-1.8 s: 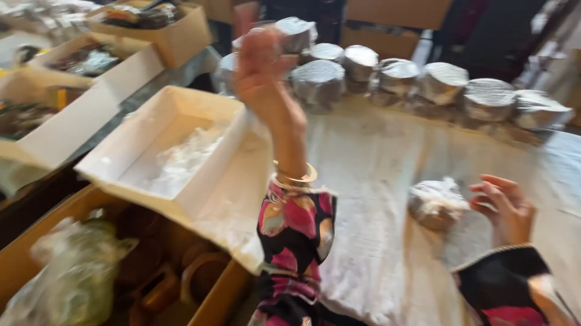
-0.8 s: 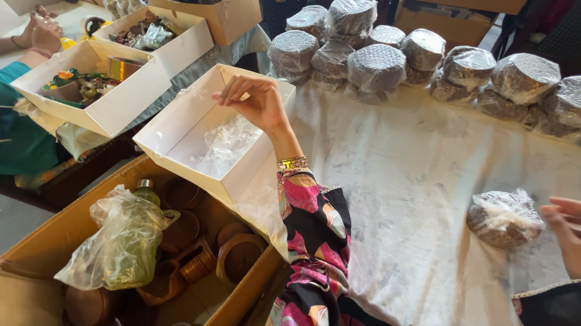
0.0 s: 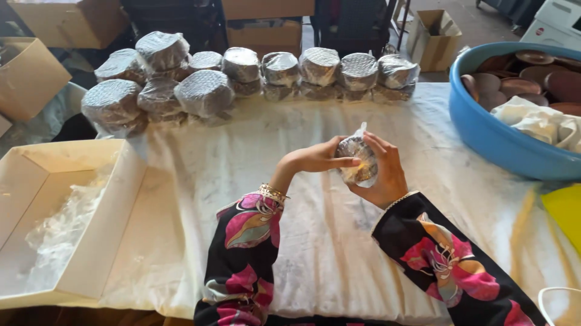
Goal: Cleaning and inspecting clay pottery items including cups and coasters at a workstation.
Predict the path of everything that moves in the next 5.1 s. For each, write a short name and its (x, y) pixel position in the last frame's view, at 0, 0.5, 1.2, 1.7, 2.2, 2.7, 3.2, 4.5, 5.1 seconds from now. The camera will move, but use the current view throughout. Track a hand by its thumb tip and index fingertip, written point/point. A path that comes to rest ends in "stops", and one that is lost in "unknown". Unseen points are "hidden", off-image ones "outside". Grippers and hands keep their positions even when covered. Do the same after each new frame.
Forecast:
bubble-wrapped clay pot: (357, 160) (367, 137) (367, 128) (376, 130) (374, 135) (365, 139) (361, 143) (137, 74) (152, 85)
left hand: (354, 163)/(350, 141) (363, 157)/(364, 113) (356, 140)/(379, 119) (375, 160)/(392, 144) (358, 123)/(355, 105) (364, 144)/(349, 129) (363, 150)/(347, 124) (137, 81)/(106, 80) (268, 167)/(236, 139)
right hand: (349, 180)/(367, 136) (392, 159)/(392, 122) (391, 144)/(389, 136) (399, 141)/(381, 145) (385, 146)/(374, 145) (389, 146)/(375, 148) (390, 152)/(387, 144) (324, 187)/(338, 157) (321, 183)/(326, 152)

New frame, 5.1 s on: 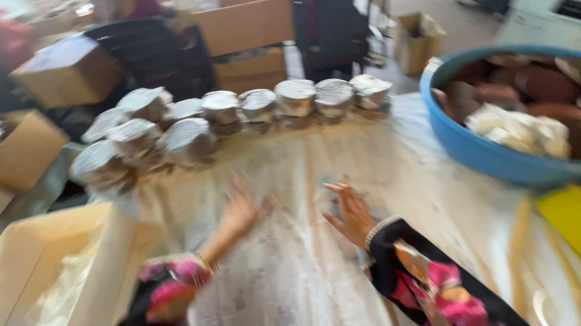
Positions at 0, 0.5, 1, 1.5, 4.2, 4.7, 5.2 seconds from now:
white wiping cloth: (517, 129) (517, 129) (506, 136) (334, 215) hidden hidden (354, 192)
brown ridged clay mug: hidden hidden hidden hidden outside outside (156, 316)
left hand: (274, 201)/(242, 175) (388, 273)/(390, 231) (375, 254)/(368, 215) (334, 221)/(339, 200) outside outside outside/(109, 311)
right hand: (325, 215)/(329, 185) (394, 177)/(396, 152) (475, 150)/(473, 147) (344, 220)/(341, 197) unknown

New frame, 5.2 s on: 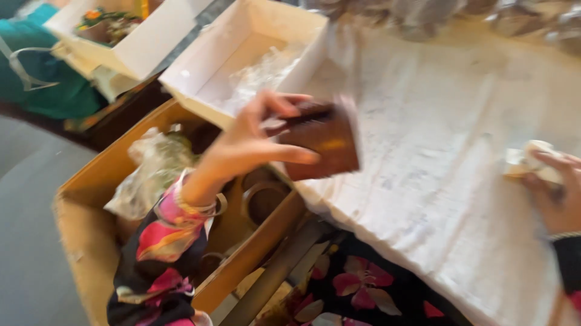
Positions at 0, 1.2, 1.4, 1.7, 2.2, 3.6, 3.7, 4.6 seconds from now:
white wiping cloth: (532, 161) outside (553, 147) (558, 146) (511, 159) (517, 142) (568, 141) (573, 145)
brown ridged clay mug: (320, 140) (540, 147) (536, 146) (536, 139) (546, 137) (545, 147) (516, 147) (518, 150)
left hand: (306, 156)/(288, 114) (532, 182)/(548, 98) (505, 186)/(534, 110) (526, 178)/(525, 110) (505, 176)/(523, 104) (500, 180)/(512, 164) (509, 183)/(520, 167) (507, 190)/(515, 180)
right hand: (534, 174)/(546, 158) outside (528, 179)/(526, 165) (520, 178)/(512, 163) (508, 178)/(501, 170) (493, 177)/(496, 154) (542, 165)/(555, 140) (570, 167)/outside

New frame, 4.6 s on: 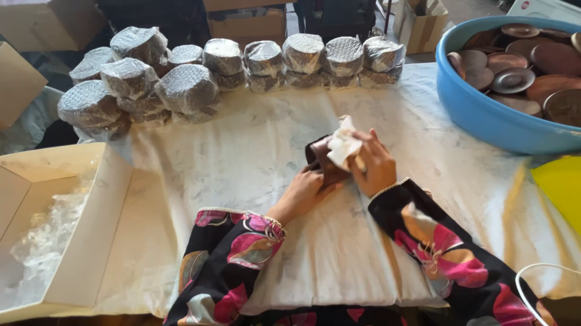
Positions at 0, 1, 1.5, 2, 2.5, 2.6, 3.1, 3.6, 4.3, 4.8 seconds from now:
white wiping cloth: (344, 143) (332, 153) (329, 165) (338, 150) (347, 155) (348, 156) (334, 151) (334, 149) (335, 142) (335, 144)
brown ridged clay mug: (326, 158) (324, 148) (339, 151) (324, 156) (334, 163) (337, 163) (337, 149) (341, 149) (323, 150) (316, 151)
left hand: (338, 188)/(338, 178) (330, 186)/(331, 176) (335, 192)/(333, 183) (334, 187)/(334, 184) (342, 190)/(344, 184) (343, 188)/(348, 182) (334, 179)/(336, 167) (334, 186)/(332, 181) (336, 181)/(335, 174) (276, 136)/(322, 139)
right hand: (352, 156)/(351, 139) (333, 174)/(326, 165) (324, 178)/(322, 163) (342, 154)/(338, 146) (349, 152)/(354, 144) (349, 153)/(347, 146) (337, 173)/(327, 158) (324, 172)/(322, 151) (334, 164)/(325, 146) (335, 169)/(327, 149)

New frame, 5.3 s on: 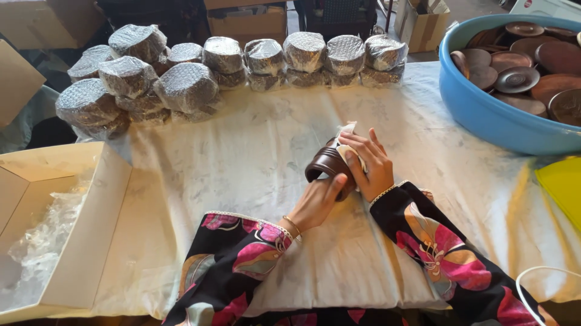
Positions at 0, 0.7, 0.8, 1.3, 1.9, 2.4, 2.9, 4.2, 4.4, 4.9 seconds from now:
white wiping cloth: (348, 145) (357, 158) (357, 157) (316, 162) (361, 162) (334, 151) (355, 150) (365, 144) (364, 143) (331, 142)
brown ridged clay mug: (330, 168) (347, 179) (347, 181) (331, 166) (339, 179) (327, 162) (344, 173) (336, 153) (336, 157) (322, 160)
left hand: (343, 178)/(341, 190) (331, 163)/(339, 188) (334, 166)/(341, 189) (298, 150)/(324, 152) (339, 193)/(343, 178) (332, 194)/(330, 182) (340, 198)/(346, 193) (346, 194)/(356, 165) (350, 190)/(304, 143) (336, 185)/(307, 136)
right hand: (350, 151)/(342, 139) (350, 148)/(349, 147) (349, 148)/(344, 151) (313, 188)/(306, 167) (359, 147)/(350, 149) (331, 175)/(326, 166) (356, 141)/(353, 145) (364, 148)/(364, 132) (355, 142)/(366, 141) (332, 161)/(334, 139)

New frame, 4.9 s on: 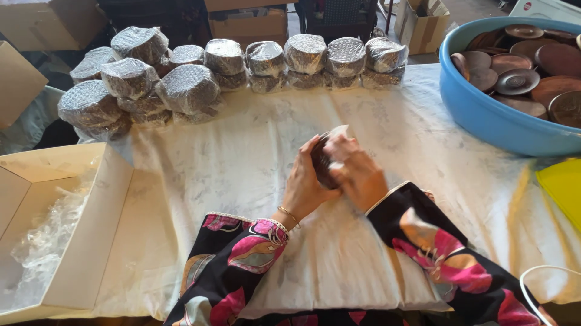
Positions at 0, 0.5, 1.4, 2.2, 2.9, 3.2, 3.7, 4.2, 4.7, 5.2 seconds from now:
white wiping cloth: (337, 143) (330, 142) (331, 149) (338, 140) (326, 152) (356, 138) (336, 139) (371, 162) (324, 145) (361, 173)
brown ridged clay mug: (327, 161) (336, 155) (346, 153) (333, 155) (347, 151) (335, 156) (329, 154) (341, 155) (342, 149) (333, 155)
right hand: (338, 162)/(340, 140) (327, 171)/(324, 161) (332, 175)/(324, 154) (331, 170)/(325, 152) (323, 178)/(318, 161) (348, 141)/(348, 129) (332, 162)/(332, 146) (369, 136)/(360, 135) (326, 173)/(319, 154) (363, 138)/(353, 138)

